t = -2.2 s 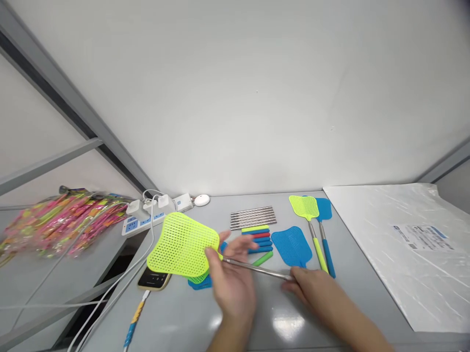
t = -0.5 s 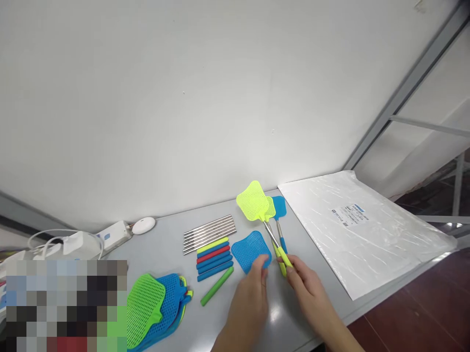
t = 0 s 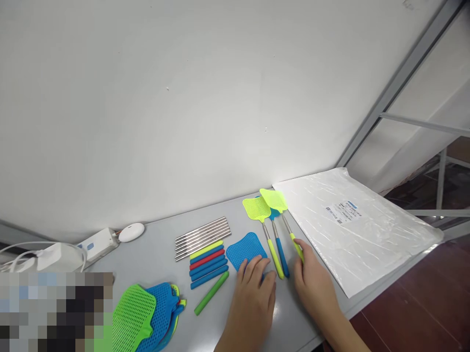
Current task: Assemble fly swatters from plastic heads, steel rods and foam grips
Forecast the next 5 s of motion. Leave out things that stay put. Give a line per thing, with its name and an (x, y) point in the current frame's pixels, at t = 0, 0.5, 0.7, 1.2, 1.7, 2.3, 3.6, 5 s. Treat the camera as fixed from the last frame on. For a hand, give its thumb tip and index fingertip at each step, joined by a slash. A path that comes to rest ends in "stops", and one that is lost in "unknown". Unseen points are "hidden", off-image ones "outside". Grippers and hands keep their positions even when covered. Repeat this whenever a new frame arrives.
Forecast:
yellow fly swatter: (285, 221) (279, 227) (279, 226) (283, 234) (283, 230) (283, 228) (273, 225) (275, 230)
blue swatter head: (246, 253) (246, 253) (246, 253) (247, 257) (253, 268) (252, 267) (238, 270) (244, 280)
left hand: (270, 284)/(279, 278) (263, 278)/(269, 269) (262, 278)/(267, 267) (263, 282)/(268, 269) (266, 286)/(274, 283) (277, 279)/(282, 260) (269, 269)/(274, 260) (210, 351)/(222, 333)
right hand: (299, 257)/(294, 241) (291, 260)/(287, 243) (290, 260)/(287, 241) (291, 281)/(289, 258) (291, 263)/(289, 244) (287, 255)/(287, 243) (277, 250)/(271, 242) (239, 315)/(233, 295)

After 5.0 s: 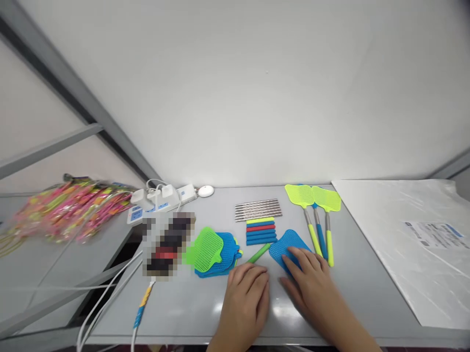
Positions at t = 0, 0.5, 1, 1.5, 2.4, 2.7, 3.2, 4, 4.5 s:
blue swatter head: (291, 251) (281, 272) (280, 307) (271, 292) (270, 292) (267, 291) (264, 273) (265, 280) (265, 280)
green foam grip: (259, 253) (259, 253) (259, 253) (259, 253) (260, 254) (258, 247) (215, 305) (247, 303) (244, 302)
telescopic steel rod: hidden hidden hidden (254, 203) (256, 189) (277, 302) (279, 292) (278, 312) (241, 319)
left hand: (265, 285)/(275, 278) (277, 298)/(282, 289) (280, 299)/(279, 294) (268, 281)/(270, 277) (253, 259)/(255, 258) (253, 262)/(255, 254) (222, 308)/(233, 314) (256, 314)/(256, 322) (251, 310)/(253, 318)
right hand: (285, 275)/(281, 259) (284, 300)/(275, 295) (275, 252)/(270, 252) (254, 203)/(255, 206) (260, 196)/(258, 193) (274, 298)/(265, 287) (277, 293)/(265, 277) (254, 304)/(263, 337) (228, 319)/(223, 332)

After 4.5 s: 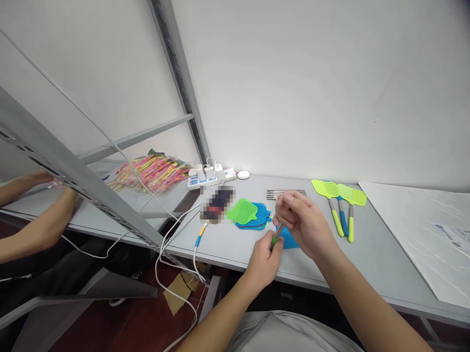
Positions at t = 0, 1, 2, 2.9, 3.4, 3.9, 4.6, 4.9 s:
green foam grip: (274, 242) (271, 238) hidden hidden (294, 216) (299, 213) stops
telescopic steel rod: (281, 227) hidden (234, 224) (269, 183) (317, 199) stops
green swatter head: (242, 211) (242, 211) (241, 212) (275, 188) (341, 187) (340, 190) stops
left hand: (282, 238)/(282, 247) (278, 236)/(286, 236) (238, 229)/(250, 241) (271, 192)/(280, 204) (315, 203)/(321, 211) stops
right hand: (283, 199)/(278, 209) (266, 203)/(268, 220) (239, 197)/(242, 194) (271, 169)/(269, 172) (364, 174)/(358, 172) (365, 175)/(355, 173) (358, 175)/(348, 175) (356, 176)/(347, 175)

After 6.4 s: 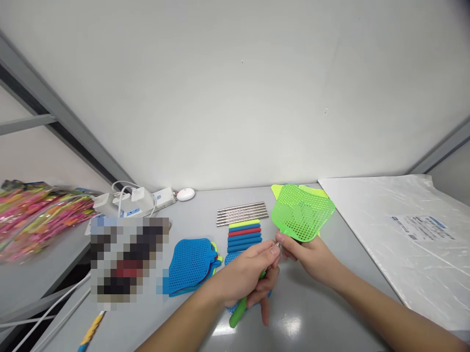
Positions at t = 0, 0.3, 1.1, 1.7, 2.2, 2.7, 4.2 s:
green foam grip: (245, 301) (239, 293) (203, 276) (177, 263) (177, 262) (169, 230) (152, 294)
telescopic steel rod: (278, 247) (284, 239) (280, 223) (272, 236) (268, 233) (279, 212) (261, 243)
green swatter head: (301, 212) (317, 201) (361, 193) (333, 222) (330, 217) (339, 204) (368, 196)
left hand: (280, 247)/(279, 265) (276, 247)/(270, 269) (255, 239)/(242, 248) (272, 242)/(261, 251) (268, 238)/(257, 248) (279, 213)/(265, 227) (256, 239)/(262, 265)
right hand: (277, 236)/(284, 250) (290, 221)/(296, 237) (308, 206)/(309, 213) (284, 230)/(279, 234) (292, 222)/(285, 225) (308, 208)/(300, 222) (295, 216)/(287, 230)

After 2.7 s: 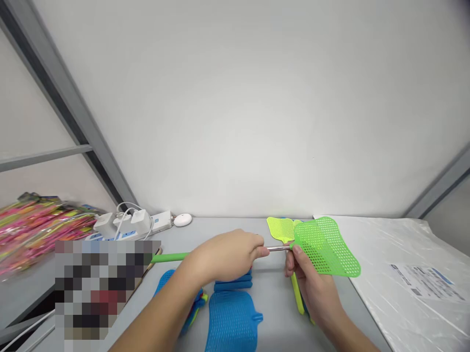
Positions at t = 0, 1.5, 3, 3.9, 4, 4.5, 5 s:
green foam grip: (163, 258) (132, 328) (132, 290) (76, 294) (57, 307) (79, 267) (144, 263)
telescopic steel rod: (269, 249) (248, 282) (279, 296) (262, 286) (256, 282) (252, 257) (276, 245)
green swatter head: (325, 247) (349, 242) (408, 288) (417, 270) (403, 258) (402, 253) (402, 234)
left hand: (268, 250)/(254, 264) (244, 277)/(246, 309) (239, 274)/(231, 312) (238, 269)/(228, 304) (238, 268)/(230, 304) (220, 245)/(213, 275) (188, 239)/(193, 264)
right hand: (297, 248)/(289, 263) (284, 254)/(276, 270) (251, 295)/(257, 303) (268, 290)/(274, 285) (266, 282)/(270, 281) (285, 255)/(290, 262) (317, 229)/(315, 239)

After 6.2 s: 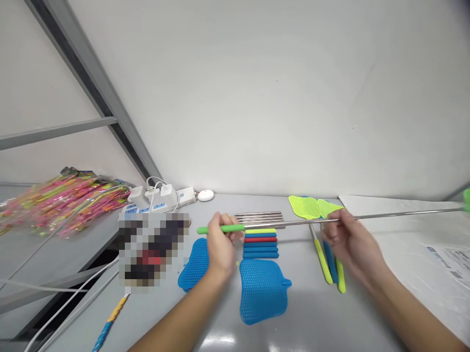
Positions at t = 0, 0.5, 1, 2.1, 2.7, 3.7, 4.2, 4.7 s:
green foam grip: (221, 229) (217, 228) (234, 238) (220, 226) (246, 243) (258, 243) (274, 254) (273, 256)
telescopic steel rod: (345, 218) (333, 228) (345, 240) (309, 224) (319, 251) (305, 238) (313, 247) (309, 247)
green swatter head: (466, 200) (459, 228) (456, 245) (412, 219) (414, 260) (373, 233) (373, 235) (365, 227)
left hand: (222, 215)/(228, 238) (220, 213)/(223, 237) (239, 219)/(241, 245) (222, 210)/(225, 232) (252, 225)/(256, 252) (242, 221)/(248, 232) (280, 251)/(281, 239) (283, 249)/(284, 260)
right hand: (338, 212)/(330, 221) (320, 225)/(313, 226) (307, 240)/(309, 238) (322, 222)/(318, 223) (292, 254)/(291, 249) (330, 226)/(305, 223) (349, 232)/(311, 213) (342, 228)/(316, 216)

